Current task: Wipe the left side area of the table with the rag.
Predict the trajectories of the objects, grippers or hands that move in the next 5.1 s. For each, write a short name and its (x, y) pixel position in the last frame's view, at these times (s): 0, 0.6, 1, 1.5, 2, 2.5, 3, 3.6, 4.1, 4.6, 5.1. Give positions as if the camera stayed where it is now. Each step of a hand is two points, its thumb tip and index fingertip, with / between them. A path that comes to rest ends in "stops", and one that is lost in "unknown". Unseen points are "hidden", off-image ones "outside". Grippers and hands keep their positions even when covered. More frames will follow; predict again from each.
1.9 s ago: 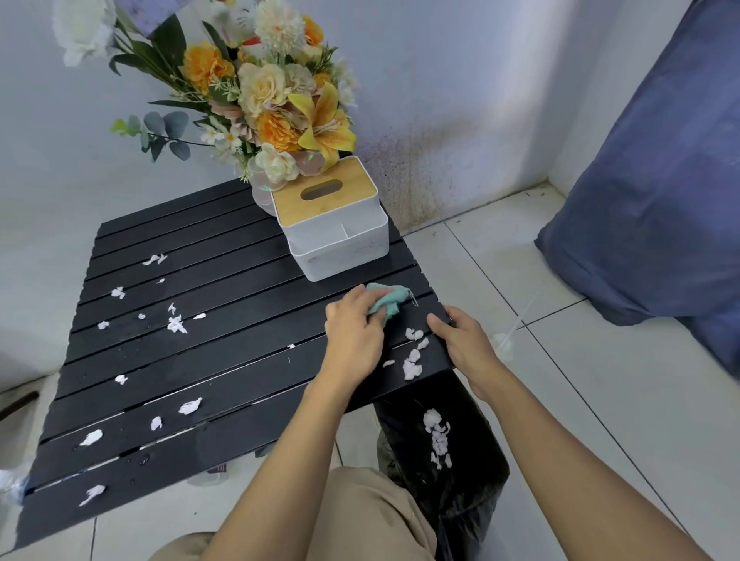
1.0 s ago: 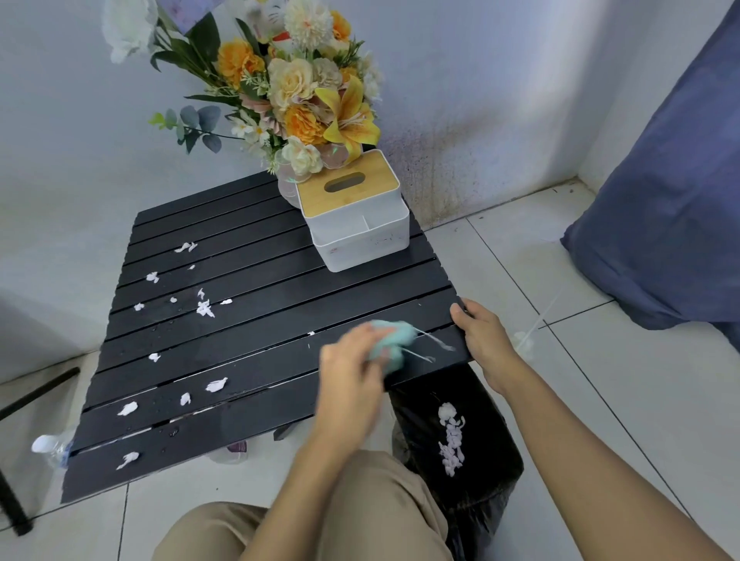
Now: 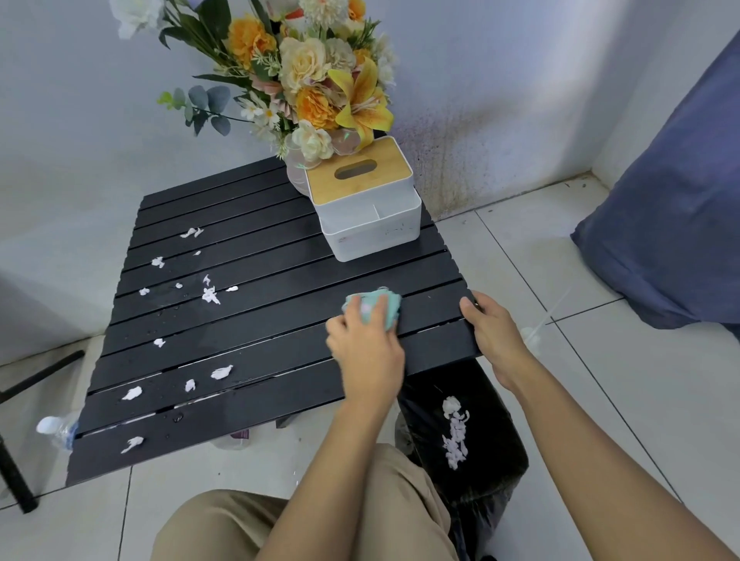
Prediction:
teal rag: (379, 307) (422, 299) (410, 370) (257, 357) (169, 307) (123, 202) (274, 188) (220, 222) (189, 209) (204, 207) (253, 257)
large ragged white paper scrap: (210, 295) (210, 295) (210, 295) (210, 295) (210, 295) (210, 295) (210, 295) (210, 295) (210, 295) (210, 295) (209, 317)
left hand: (387, 326)/(384, 300) (417, 305)/(433, 285) (406, 361)/(423, 340) (260, 353)/(270, 332) (205, 315)/(179, 286) (131, 210)/(125, 211) (262, 200)/(263, 175) (209, 237)/(206, 211) (187, 226)/(186, 212) (194, 208)/(202, 203) (245, 265)/(260, 245)
right hand: (463, 297)/(450, 293) (464, 295)/(447, 297) (461, 297)/(450, 300) (259, 341)/(259, 326) (194, 279)/(186, 295) (267, 220)/(276, 205) (272, 226)/(287, 213) (270, 225)/(283, 211) (270, 221)/(283, 204) (275, 248)/(283, 229) (275, 277)/(300, 253)

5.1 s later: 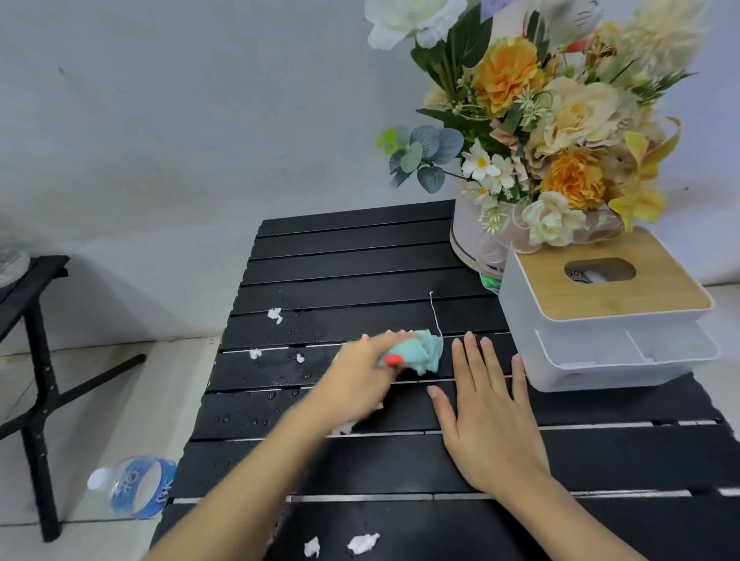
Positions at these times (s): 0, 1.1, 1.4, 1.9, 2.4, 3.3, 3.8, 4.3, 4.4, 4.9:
teal rag: (414, 352) (446, 435) (352, 424) (371, 496) (458, 452) (628, 476) (665, 494) outside outside outside
large ragged white paper scrap: (345, 428) (415, 449) (436, 456) (436, 456) (436, 456) (633, 530) outside hidden hidden hidden
oval white paper scrap: (363, 542) (363, 542) (363, 542) (363, 542) (363, 542) outside outside hidden hidden hidden
left hand: (402, 360)/(425, 337) (417, 460)/(440, 411) (337, 461)/(340, 417) (352, 543)/(349, 477) (427, 496)/(427, 426) (618, 509)/(602, 450) (651, 524)/(649, 482) outside/(735, 538) outside outside
right hand: (440, 388)/(466, 351) (512, 475)/(504, 425) (515, 473)/(503, 422) (675, 531)/(682, 466) outside outside outside outside outside/(739, 496) outside/(733, 489)

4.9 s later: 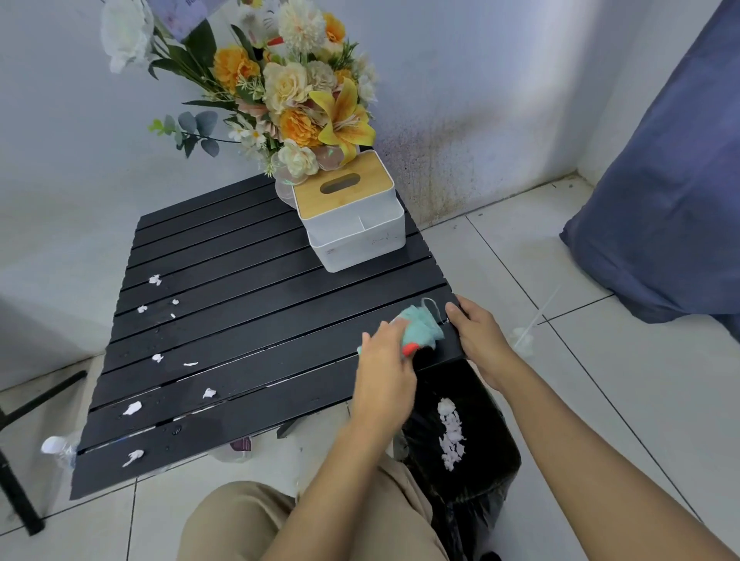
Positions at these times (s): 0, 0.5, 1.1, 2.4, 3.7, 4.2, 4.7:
teal rag: (416, 330) (360, 356) (156, 334) (174, 273) (223, 234) (171, 265) (242, 286)
left hand: (403, 343)/(413, 315) (356, 362)/(370, 354) (174, 341)/(167, 327) (180, 288)/(161, 275) (226, 249)/(222, 233) (171, 270)/(177, 256) (230, 289)/(235, 282)
right hand: (447, 301)/(443, 294) (417, 291)/(433, 273) (196, 288)/(153, 343) (255, 274)/(256, 251) (278, 283)/(280, 256) (287, 300)/(293, 281) (309, 310)/(304, 289)

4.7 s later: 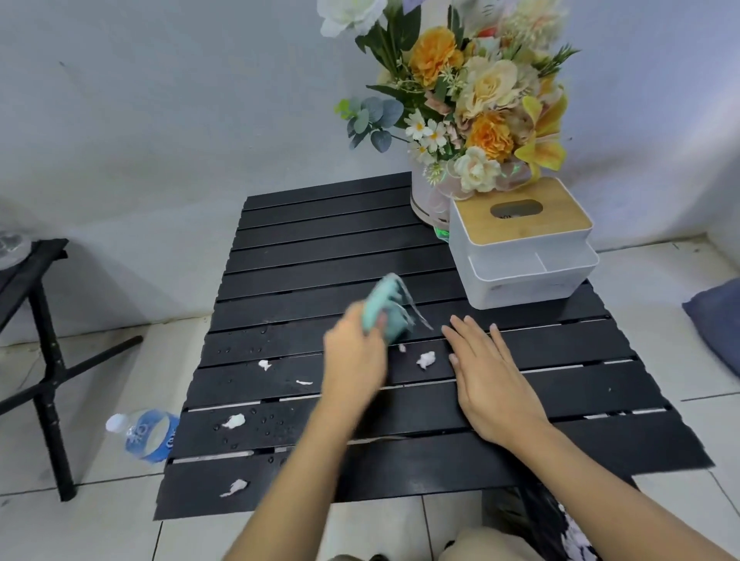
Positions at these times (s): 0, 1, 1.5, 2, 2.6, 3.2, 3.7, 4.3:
teal rag: (386, 308) (432, 370) (428, 413) (488, 387) (597, 418) (358, 343) (371, 316) (489, 343)
crumpled white paper scrap: (425, 360) (451, 400) (466, 424) (576, 453) hidden hidden hidden hidden
left hand: (375, 309)/(376, 300) (420, 397)/(435, 357) (432, 443)/(433, 409) (490, 406)/(488, 380) (592, 436)/(599, 403) (358, 372)/(353, 349) (363, 337)/(364, 317) (481, 351)/(486, 332)
right hand: (457, 353)/(446, 322) (557, 396)/(563, 350) (643, 404)/(646, 403) (646, 401)/(631, 398) (649, 401)/(632, 406) (650, 403)/(644, 370) stops

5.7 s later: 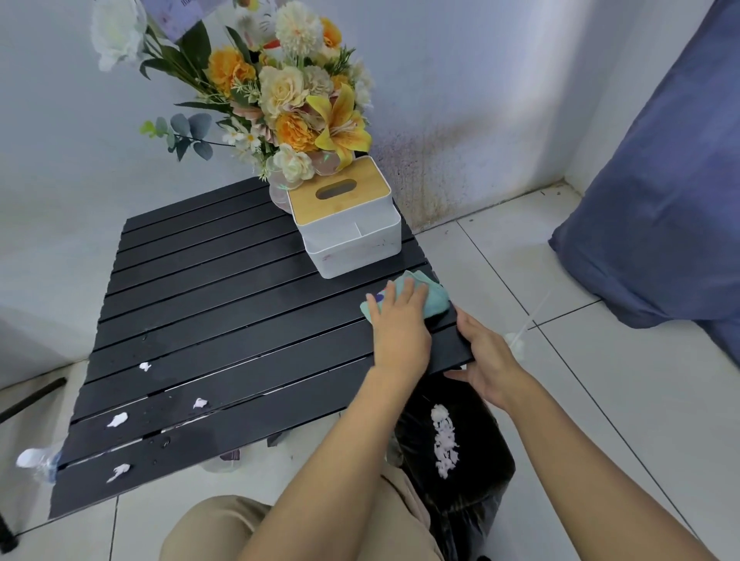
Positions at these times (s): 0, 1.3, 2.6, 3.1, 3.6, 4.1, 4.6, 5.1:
teal rag: (414, 296) (358, 346) (402, 327) (356, 355) (180, 382) (96, 336) (213, 301) (208, 319)
left hand: (405, 319)/(420, 280) (352, 339)/(368, 331) (394, 342)/(409, 317) (335, 337)/(353, 336) (202, 379)/(181, 351) (100, 341)/(96, 336) (197, 322)/(209, 300) (208, 337)/(195, 324)
right hand: (457, 315)/(438, 303) (452, 303)/(460, 289) (455, 320)/(442, 328) (393, 312)/(386, 313) (238, 320)/(172, 368) (260, 325)/(271, 294) (281, 315)/(280, 294) (282, 326)/(292, 301)

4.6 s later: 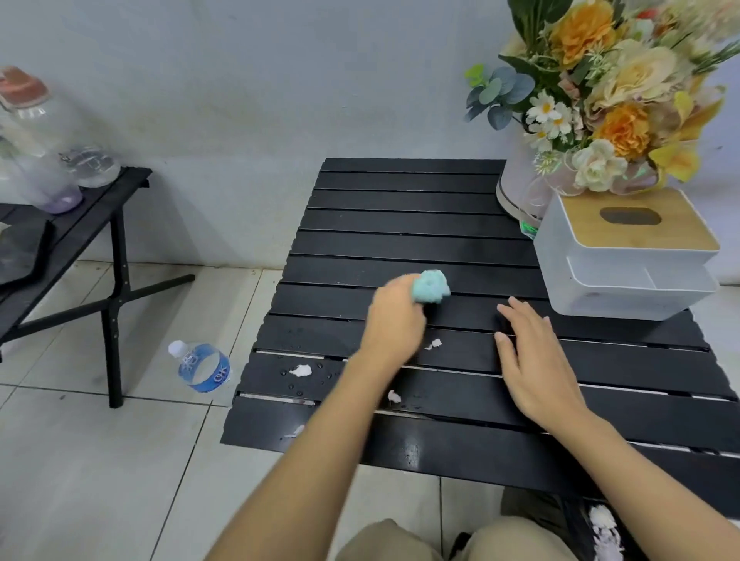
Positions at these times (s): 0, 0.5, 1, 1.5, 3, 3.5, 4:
teal rag: (430, 287) (411, 301) (324, 299) (394, 303) (641, 392) (718, 471) (723, 472)
left hand: (407, 302)/(423, 283) (406, 321)/(393, 299) (327, 319)/(316, 301) (389, 321)/(401, 304) (643, 404)/(657, 390) (731, 452)/outside (737, 473)/(738, 453)
right hand: (504, 335)/(502, 309) (511, 351)/(512, 322) (540, 383)/(543, 345) (615, 413)/(620, 373) outside/(733, 410) outside/(733, 410) outside

